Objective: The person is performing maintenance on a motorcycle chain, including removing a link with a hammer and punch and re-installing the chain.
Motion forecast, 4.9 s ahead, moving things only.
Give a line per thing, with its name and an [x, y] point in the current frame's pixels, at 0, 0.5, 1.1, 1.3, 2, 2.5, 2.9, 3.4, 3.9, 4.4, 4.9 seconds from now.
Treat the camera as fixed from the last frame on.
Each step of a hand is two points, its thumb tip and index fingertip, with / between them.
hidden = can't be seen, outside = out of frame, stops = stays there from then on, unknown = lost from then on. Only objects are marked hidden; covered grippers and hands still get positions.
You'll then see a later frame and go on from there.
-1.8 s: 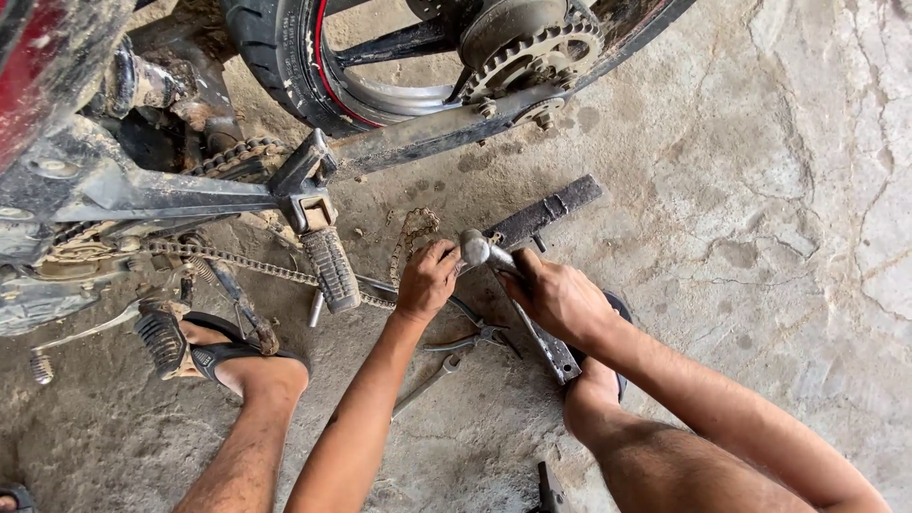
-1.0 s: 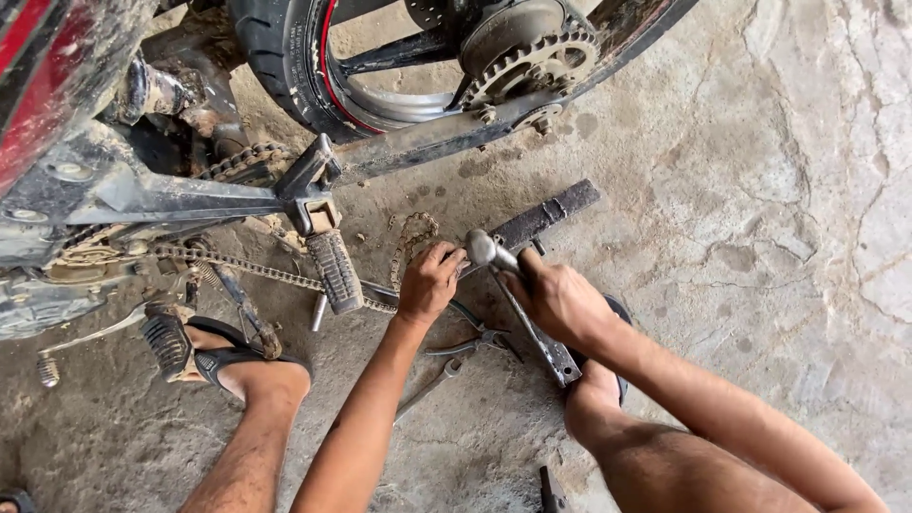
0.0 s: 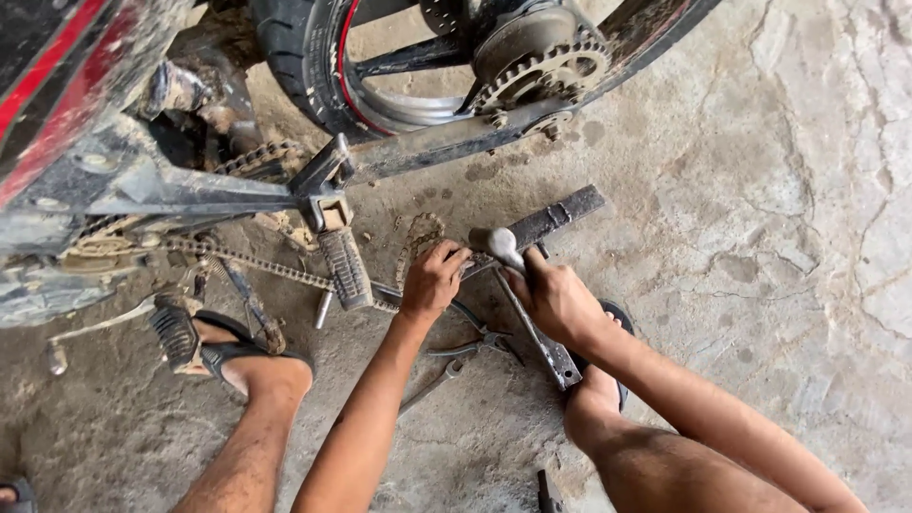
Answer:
metal hammer with tubular handle: [529, 272] [519, 268] [524, 257] [522, 272] [534, 272] [651, 285] [632, 266] stops
motorcycle drive chain: [302, 276] [301, 280] [303, 279] [306, 277] [305, 280] [317, 292] [329, 351] [416, 254] [395, 255] [380, 235] [305, 250]
left hand: [461, 263]/[467, 252] [461, 259]/[468, 252] [465, 263]/[466, 255] [466, 262]/[466, 256] [468, 267]/[466, 260] [504, 285]/[518, 273] [557, 273]/[558, 249] [368, 263]/[347, 250] [551, 248]/[552, 236] [538, 202]/[543, 207] [382, 213]/[370, 208]
right hand: [506, 274]/[526, 276] [516, 286]/[530, 283] [506, 263]/[526, 273] [506, 283]/[528, 284] [519, 273]/[541, 287] [586, 272]/[601, 248] [553, 259]/[546, 233] [768, 24]/[735, 26] [560, 245]/[555, 244] [553, 217]/[558, 205] [487, 255]/[487, 252]

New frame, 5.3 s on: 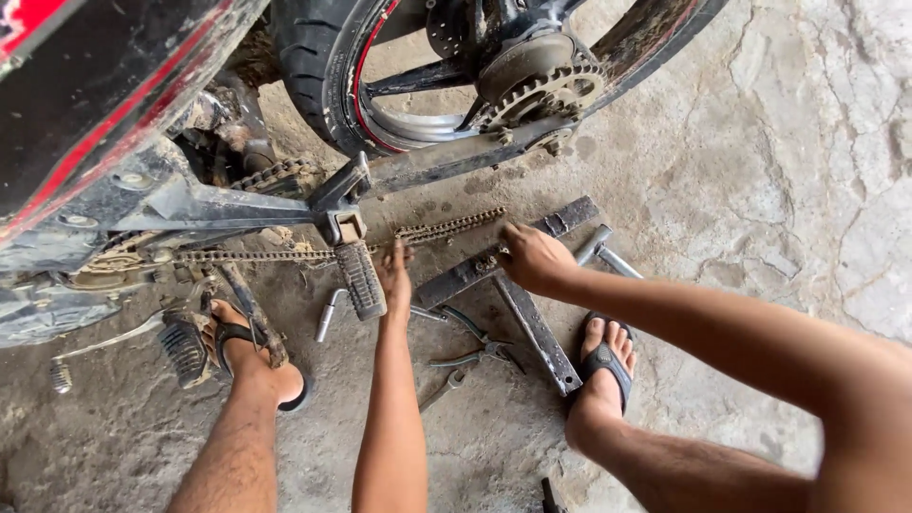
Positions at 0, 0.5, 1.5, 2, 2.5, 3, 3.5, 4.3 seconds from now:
dark T-shaped steel stand: [512, 289] [518, 284] [675, 229] [814, 376] stops
combination wrench: [437, 395] [437, 395] [437, 395] [437, 395] [441, 399] [580, 417] [612, 267] [592, 214]
left hand: [399, 241]/[405, 240] [486, 234]/[481, 229] [569, 219]/[562, 194] [351, 299]/[347, 304] [319, 332]/[312, 319] [566, 402]/[571, 395] [577, 298]/[578, 304] [515, 253]/[508, 244]
right hand: [503, 260]/[506, 245] [545, 353]/[556, 323] [704, 285]/[722, 267] unknown

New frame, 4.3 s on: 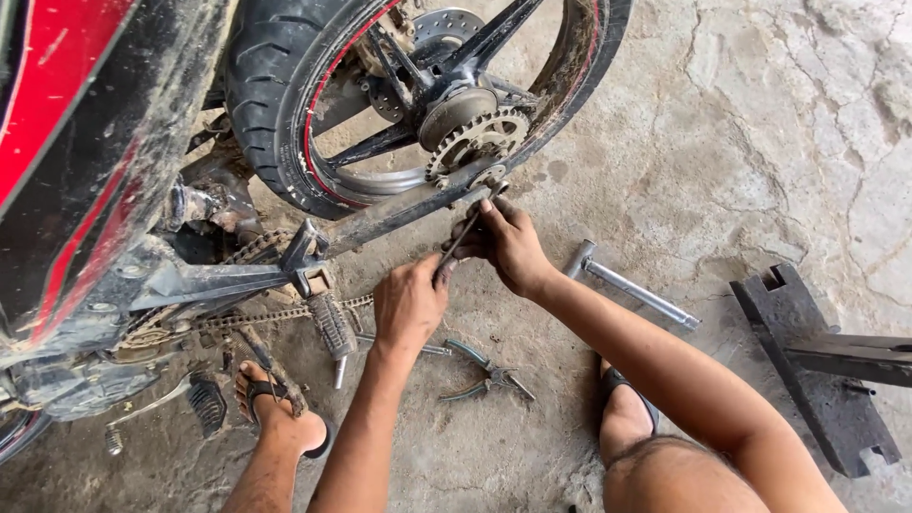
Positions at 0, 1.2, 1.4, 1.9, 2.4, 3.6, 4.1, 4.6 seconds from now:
metal hammer with tubular handle: [627, 288] [627, 288] [616, 286] [636, 257] [584, 290] [615, 252] [658, 216] [645, 210]
combination wrench: [466, 231] [580, 161] [598, 153] [582, 149] [551, 149] [565, 147] [578, 139] [594, 135]
left hand: [446, 276]/[443, 270] [503, 178]/[519, 182] [503, 179]/[521, 180] [499, 179]/[517, 175] [524, 185]/[516, 173] [534, 197]/[518, 170] stops
right hand: [485, 199]/[471, 216] [588, 200]/[597, 204] [602, 290]/[611, 274] [622, 240]/[627, 239] [621, 250]/[611, 262] [645, 219]/[664, 213] [711, 208]/[719, 206] [696, 197]/[698, 202]

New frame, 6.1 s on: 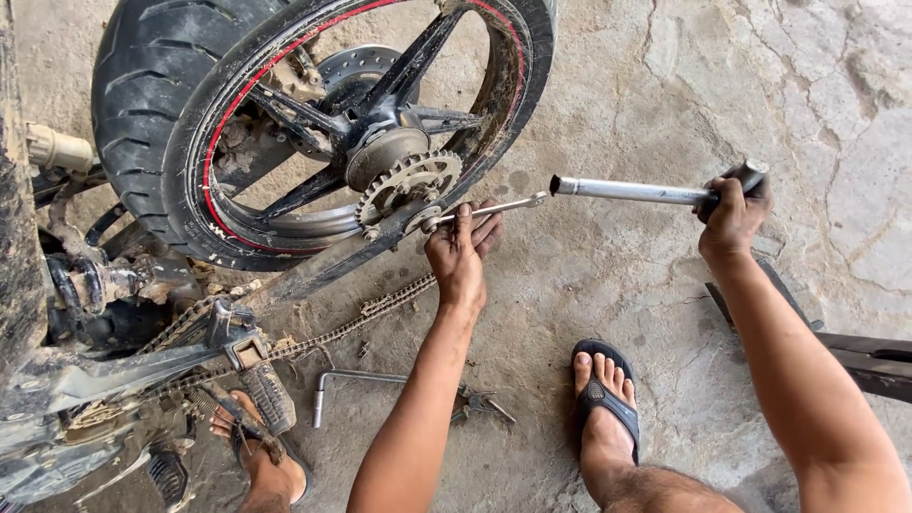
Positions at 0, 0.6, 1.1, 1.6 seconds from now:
metal hammer with tubular handle: [653, 194] [640, 189] [618, 181] [629, 158]
right hand: [725, 184]/[735, 178] [729, 154]/[725, 161] [712, 173]/[705, 156] [697, 125]/[698, 124]

